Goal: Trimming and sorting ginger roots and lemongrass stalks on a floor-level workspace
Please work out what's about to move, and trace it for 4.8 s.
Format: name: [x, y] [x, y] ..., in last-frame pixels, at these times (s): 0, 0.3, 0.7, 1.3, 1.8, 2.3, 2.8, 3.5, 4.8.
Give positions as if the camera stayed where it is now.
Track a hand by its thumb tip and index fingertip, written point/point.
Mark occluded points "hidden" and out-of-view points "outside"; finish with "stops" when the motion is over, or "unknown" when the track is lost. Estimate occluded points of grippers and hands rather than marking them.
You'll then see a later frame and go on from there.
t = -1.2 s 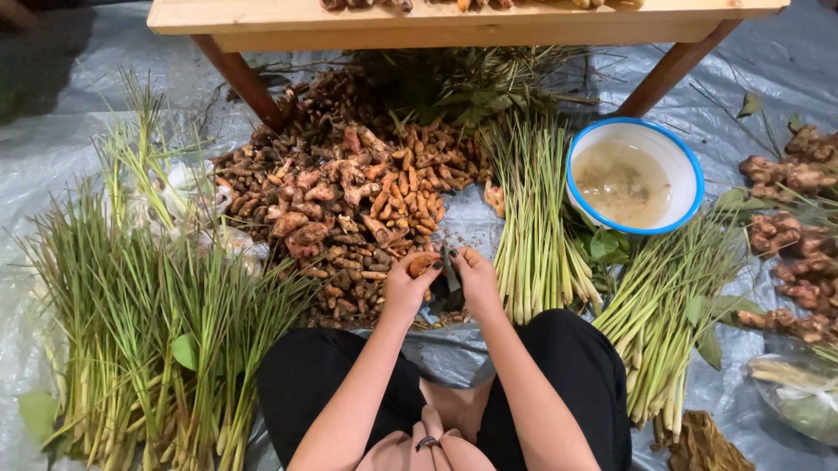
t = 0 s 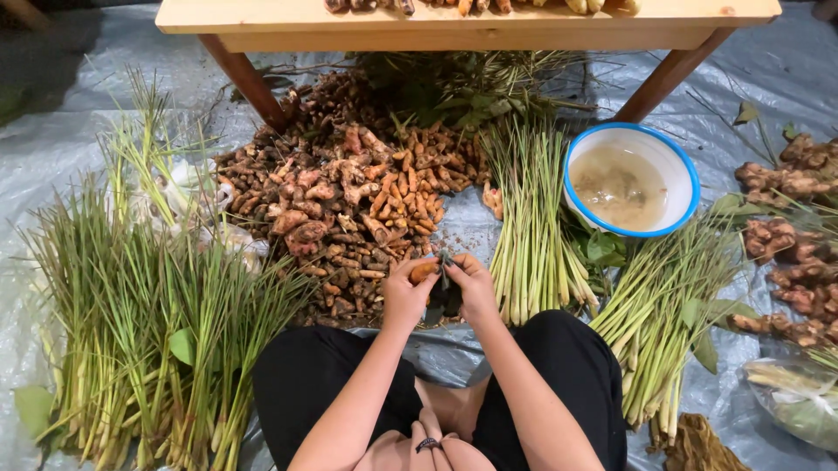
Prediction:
dark green cloth: [446, 281] [443, 278] [450, 280] [455, 259] [434, 279] [445, 268] [456, 263] [433, 258] [427, 53]
handful of orange turmeric roots: [422, 272] [417, 270] [419, 274] [414, 276] [406, 266] [415, 270] [425, 274] [392, 241] [397, 283]
small orange turmeric piece: hidden hidden [444, 276] [432, 276] [438, 273] [443, 271] [449, 269] [419, 233] outside
left hand: [439, 274]/[436, 259] [435, 269]/[427, 263] [442, 272]/[438, 260] [432, 264]/[432, 259] [425, 260]/[419, 255] [436, 266]/[432, 260] [442, 273]/[440, 260] [410, 235]/[407, 229] [392, 265]/[410, 270]
right hand: [446, 263]/[448, 265] [437, 268]/[437, 259] [450, 259]/[447, 263] [476, 246]/[464, 246] [433, 283]/[434, 250] [447, 268]/[453, 264] [463, 253]/[462, 259] [428, 228]/[428, 223] [438, 30]/[444, 4]

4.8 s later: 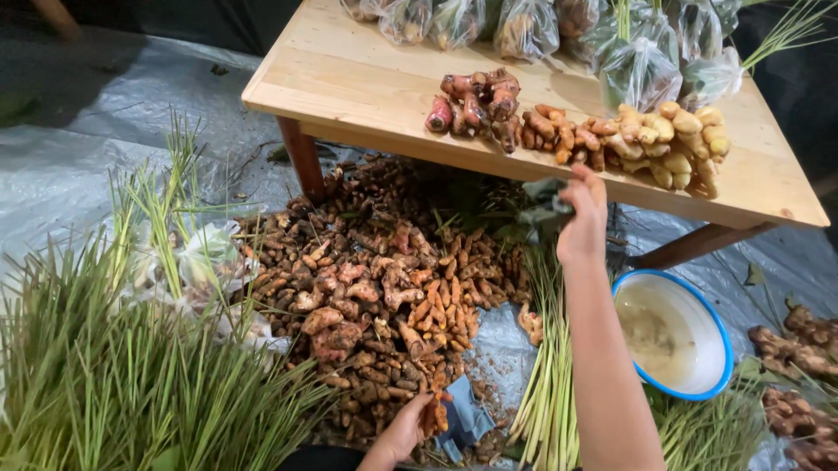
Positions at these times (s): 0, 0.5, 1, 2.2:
dark green cloth: [543, 207] [501, 409] [508, 421] [484, 436]
handful of orange turmeric roots: [435, 412] [436, 411] [474, 409] [480, 397]
left hand: [431, 389]/[452, 399] [436, 402]/[440, 383] [476, 406]/[476, 391] [485, 407]/[481, 411]
right hand: [564, 193]/[571, 169] [524, 400]/[514, 391] [536, 412]/[514, 417] [491, 425]/[480, 419]

